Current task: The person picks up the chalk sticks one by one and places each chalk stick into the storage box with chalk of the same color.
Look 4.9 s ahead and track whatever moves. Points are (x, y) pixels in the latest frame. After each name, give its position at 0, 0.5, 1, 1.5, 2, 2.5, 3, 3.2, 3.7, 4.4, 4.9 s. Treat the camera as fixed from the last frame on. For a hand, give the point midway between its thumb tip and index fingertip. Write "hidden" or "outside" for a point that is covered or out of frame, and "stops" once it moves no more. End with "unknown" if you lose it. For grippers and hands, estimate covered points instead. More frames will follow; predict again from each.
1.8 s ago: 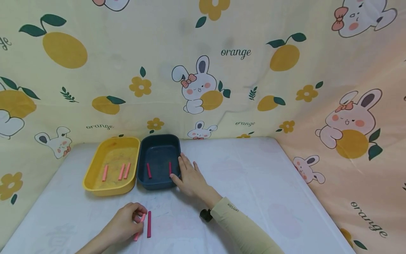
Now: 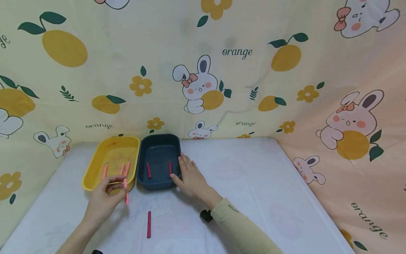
pink chalk stick: (126, 191) (117, 177) (111, 169) (114, 168) (115, 169) (117, 170) stops
left hand: (131, 183) (120, 169) (114, 160) (119, 161) (121, 162) (121, 165) (122, 167) (122, 167) (121, 164) (119, 163) (128, 173)

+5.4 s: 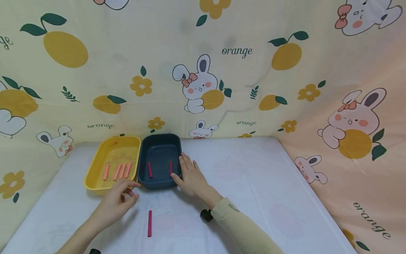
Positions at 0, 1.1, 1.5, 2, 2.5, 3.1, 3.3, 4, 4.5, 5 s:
dark red chalk stick: (150, 224) (150, 224) (150, 224) (150, 224) (147, 225) (150, 218) (152, 212) (158, 181) (160, 168) (164, 163)
left hand: (144, 191) (158, 216) (160, 218) (159, 219) (158, 219) (158, 212) (160, 205) (164, 175) (165, 161) (168, 157)

